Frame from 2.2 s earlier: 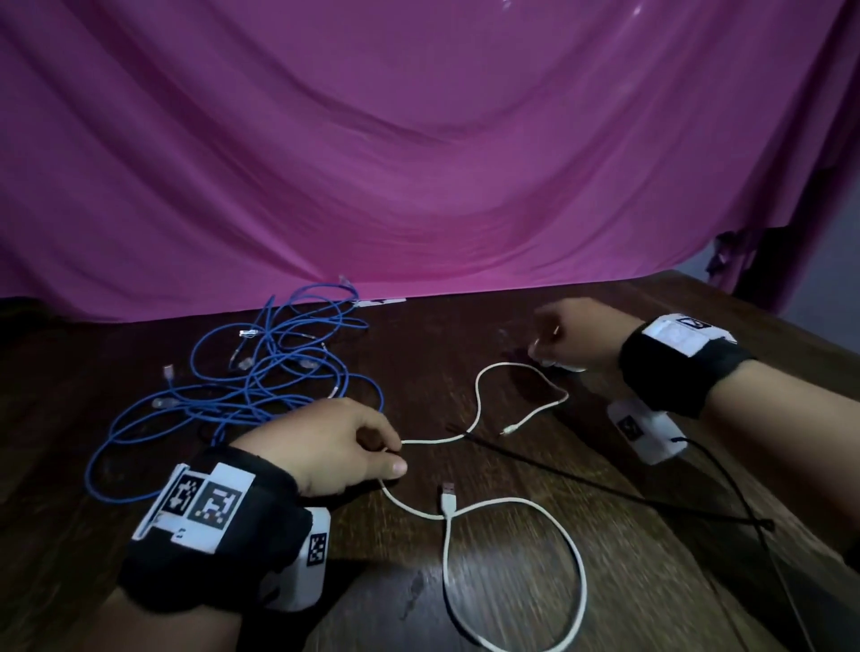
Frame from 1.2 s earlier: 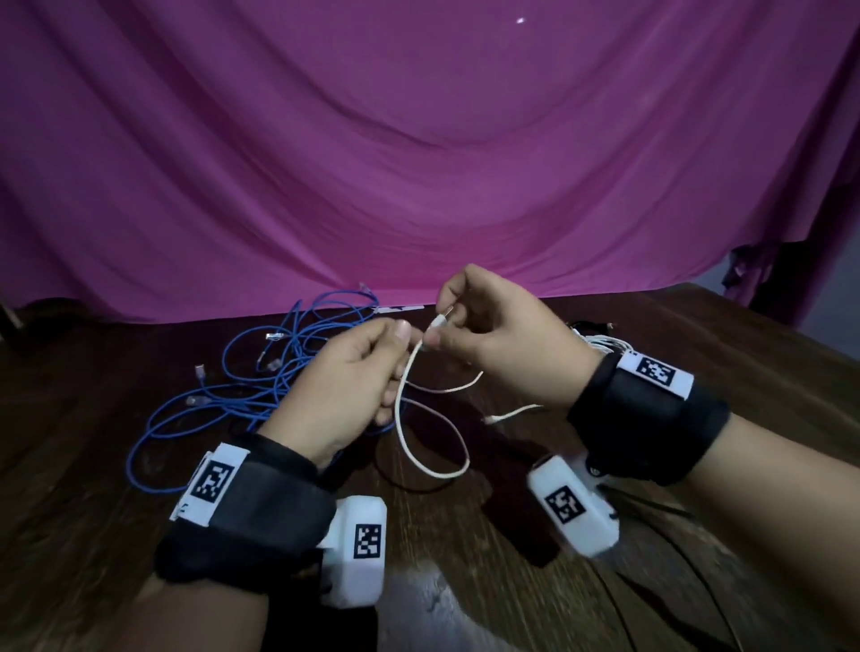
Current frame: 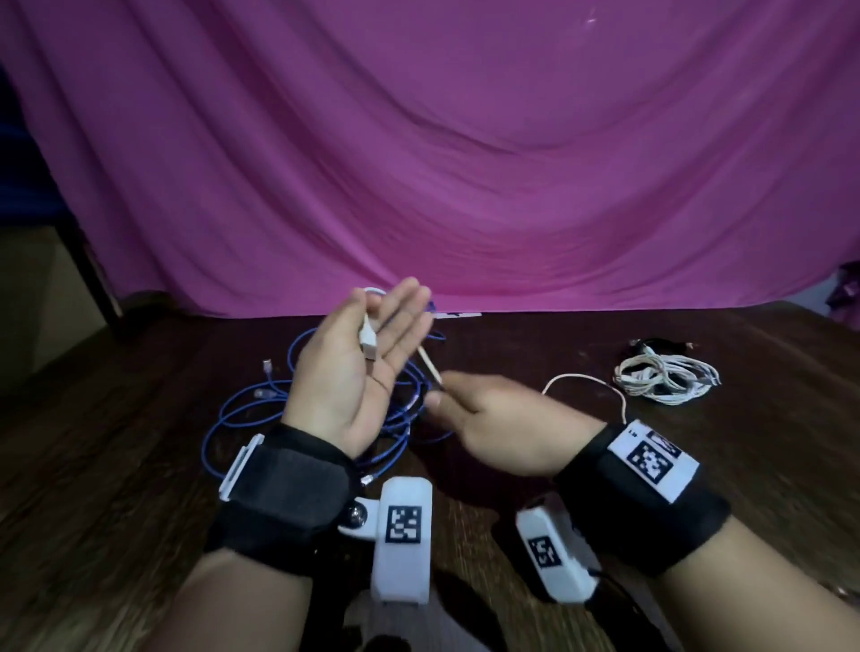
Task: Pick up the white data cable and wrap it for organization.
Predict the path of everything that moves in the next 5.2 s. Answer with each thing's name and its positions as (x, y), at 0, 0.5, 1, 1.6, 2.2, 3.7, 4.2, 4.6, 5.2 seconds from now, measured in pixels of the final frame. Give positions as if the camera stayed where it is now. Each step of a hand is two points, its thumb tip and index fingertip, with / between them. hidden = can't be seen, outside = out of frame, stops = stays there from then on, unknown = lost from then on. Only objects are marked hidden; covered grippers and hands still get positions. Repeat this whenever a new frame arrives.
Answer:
white USB data cable: (430, 366) (452, 338) (473, 364) (464, 362) (392, 350) (419, 369) (447, 375) (389, 338) (444, 356)
left hand: (363, 288)/(384, 303) (425, 319)/(446, 342) (472, 329)/(480, 342) (441, 308)/(454, 333) (330, 297)/(344, 302) (381, 305)/(395, 316) (434, 334)/(448, 354) (346, 290)/(353, 293) (431, 346)/(444, 374)
right hand: (425, 398)/(440, 417) (465, 306)/(475, 332) (483, 301)/(474, 326) (471, 317)/(482, 327) (421, 396)/(436, 431) (439, 383)/(467, 402) (460, 329)/(453, 337) (442, 408)/(440, 416) (477, 319)/(470, 348)

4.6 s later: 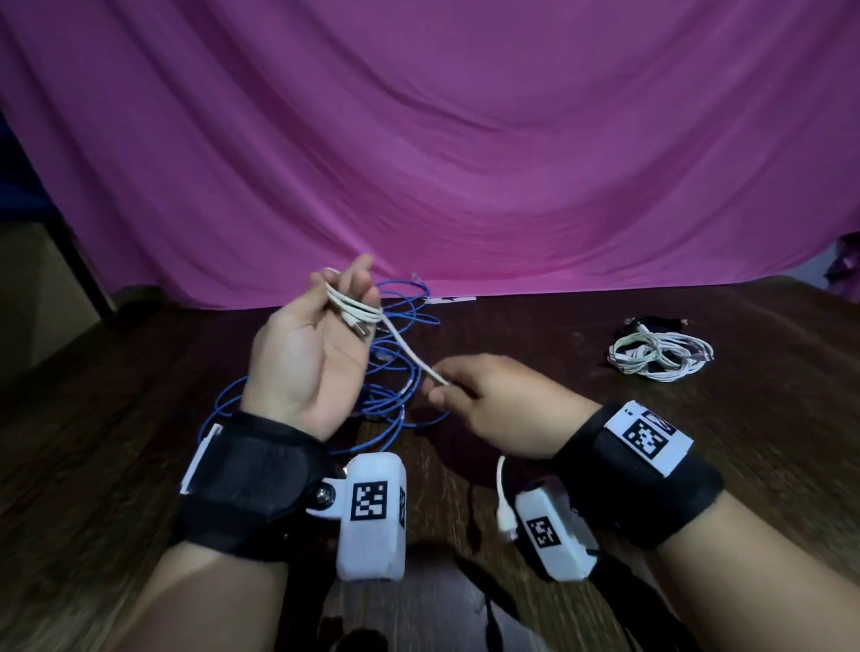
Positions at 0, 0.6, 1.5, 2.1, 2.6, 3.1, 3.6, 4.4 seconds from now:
white USB data cable: (376, 323) (433, 339) (431, 338) (453, 356) (446, 347) (424, 336) (421, 326) (434, 336)
left hand: (331, 275)/(337, 277) (419, 329)/(434, 356) (403, 303)/(419, 327) (426, 312)/(440, 340) (423, 302)/(435, 341) (389, 286)/(406, 329) (392, 291)/(407, 323) (409, 294)/(427, 322)
right hand: (433, 391)/(431, 399) (464, 300)/(458, 330) (447, 321)/(445, 343) (462, 336)/(434, 317) (440, 340)/(437, 333) (429, 339)/(438, 331) (420, 335)/(446, 351) (464, 316)/(469, 330)

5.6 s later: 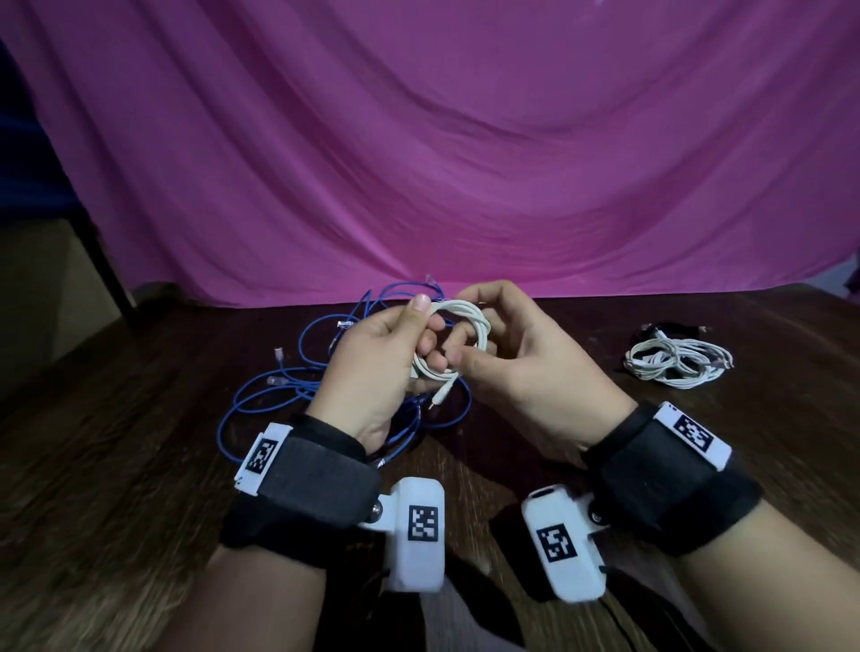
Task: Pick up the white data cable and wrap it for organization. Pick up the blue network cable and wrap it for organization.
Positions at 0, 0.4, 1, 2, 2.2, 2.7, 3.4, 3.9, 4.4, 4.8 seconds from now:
white USB data cable: (450, 343) (462, 334) (536, 333) (672, 364) stops
blue network cable: hidden hidden hidden (423, 386) (395, 299) (446, 122) (511, 121) (500, 93) (458, 263) (424, 369)
left hand: (423, 296)/(442, 324) (408, 283)/(456, 305) (436, 329)/(446, 329) (421, 379)/(427, 386) (371, 295)/(378, 310) (316, 275)/(300, 310) (497, 288)/(470, 244) (303, 192)/(315, 224) (246, 151)/(285, 157) (308, 212)/(338, 215)
right hand: (448, 350)/(457, 311) (477, 331)/(472, 317) (551, 313)/(556, 314) (438, 386)/(440, 392) (420, 265)/(432, 283) outside outside outside (622, 196)/(622, 234) (540, 448)/(526, 467)

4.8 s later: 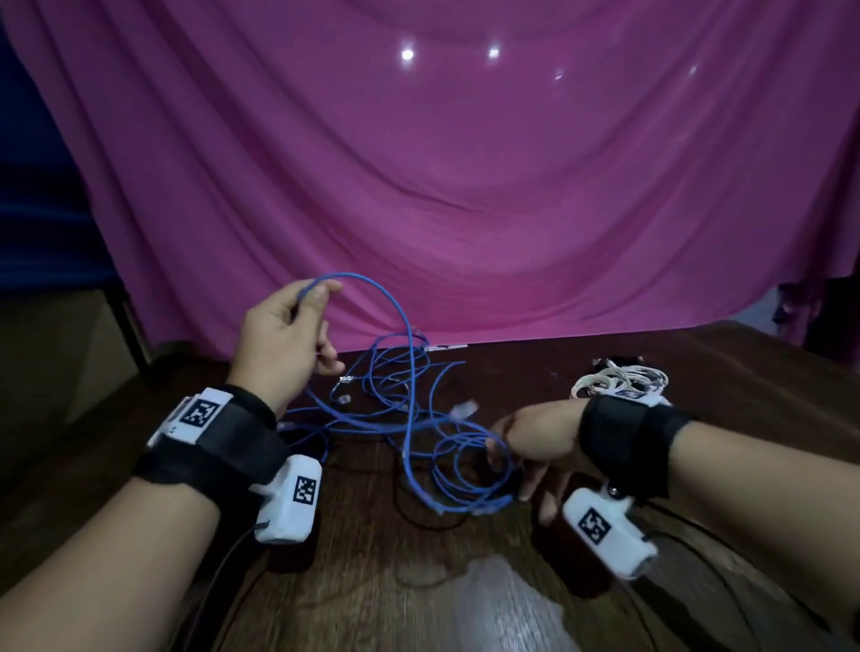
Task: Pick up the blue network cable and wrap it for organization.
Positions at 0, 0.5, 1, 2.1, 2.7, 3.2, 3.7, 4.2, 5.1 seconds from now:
blue network cable: (407, 397) (365, 388) (438, 382) (425, 439) (461, 368) (460, 398) (447, 397) stops
blue network cable: (464, 464) (394, 398) (290, 414) stops
left hand: (322, 287)/(343, 287) (325, 303)/(343, 318) (309, 307)/(335, 320) (365, 331)/(385, 328) (425, 332)/(435, 341) (433, 367)/(433, 376) (411, 344)/(418, 344) (412, 345)/(422, 348) (427, 351)/(442, 377)
right hand: (502, 458)/(492, 474) (432, 389)/(429, 392) (564, 347)/(566, 362) (453, 407)/(447, 401) (492, 307)/(490, 303) (468, 339)/(469, 336) (455, 356)/(442, 363) (457, 353)/(447, 365) (449, 356)/(449, 356)

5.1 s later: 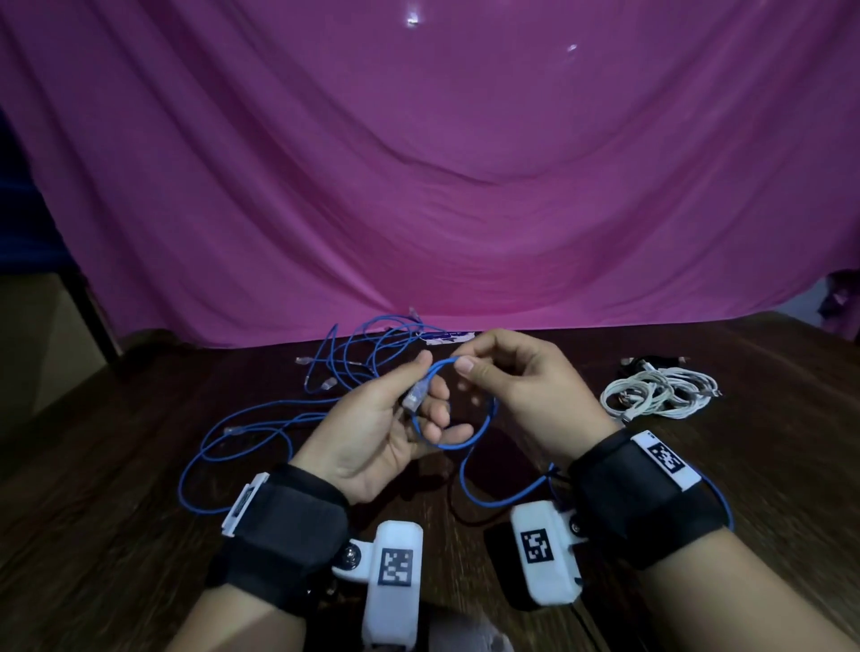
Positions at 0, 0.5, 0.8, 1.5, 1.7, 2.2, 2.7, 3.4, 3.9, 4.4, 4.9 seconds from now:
blue network cable: (460, 423) (462, 428) (460, 432) (420, 394) (401, 391) (406, 411) (428, 389) (381, 401) (408, 411) (441, 404) (377, 388)
left hand: (430, 356)/(449, 394) (436, 360)/(441, 392) (442, 362)/(459, 407) (374, 329)/(379, 358) (345, 328)/(360, 349) (368, 343)/(383, 359) (404, 336)/(411, 362) (342, 342)/(354, 351) (388, 367)/(391, 385) (429, 363)/(447, 389) (344, 349)/(348, 349)
right hand: (458, 362)/(458, 363) (453, 375)/(459, 388) (450, 379)/(456, 391) (448, 394)/(453, 409) (435, 446)/(431, 453) (427, 421)/(438, 431) (468, 363)/(468, 372) (407, 427)/(440, 448) (425, 407)/(414, 422) (460, 355)/(469, 368) (409, 428)/(424, 468)

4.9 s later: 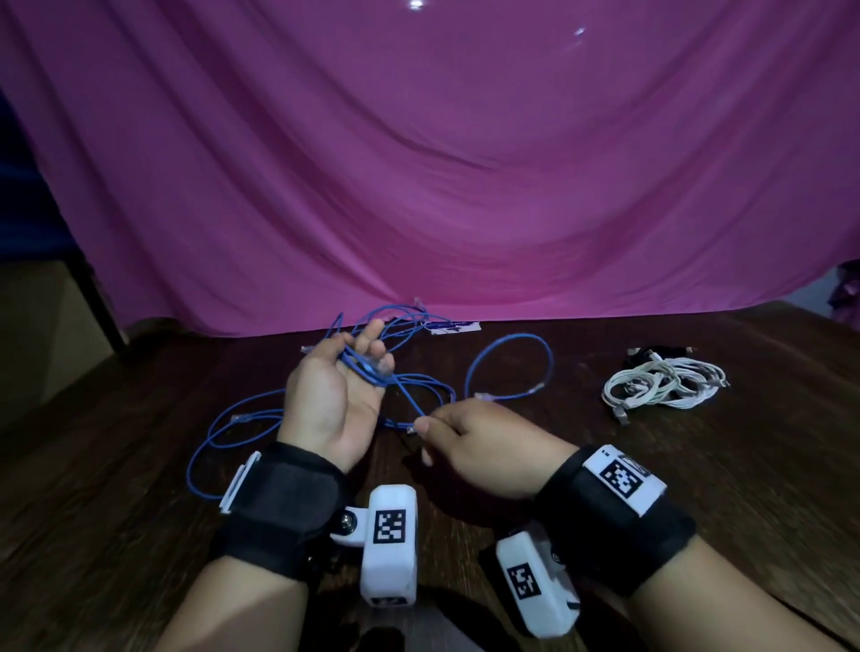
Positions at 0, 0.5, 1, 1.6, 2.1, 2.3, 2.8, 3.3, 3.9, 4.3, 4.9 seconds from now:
blue network cable: (383, 376) (428, 384) (430, 385) (376, 375) (415, 376) (446, 386) (382, 352) (401, 356) (446, 372) (446, 373) (346, 354)
left hand: (350, 338)/(355, 337) (410, 374)/(429, 391) (409, 329)/(419, 358) (344, 324)/(345, 325) (409, 365)/(416, 382) (438, 359)/(444, 391) (348, 315)/(349, 336) (370, 321)/(373, 341) (418, 340)/(423, 366) (417, 343)/(428, 380) (302, 324)/(319, 343)
right hand: (415, 416)/(430, 456) (430, 382)/(437, 407) (466, 352)/(471, 380) (411, 422)/(413, 454) (442, 360)/(441, 377) (468, 336)/(474, 349) (480, 334)/(479, 355) (496, 325)/(487, 327) (466, 354)/(433, 363) (437, 406)/(436, 393) (511, 373)/(516, 369)

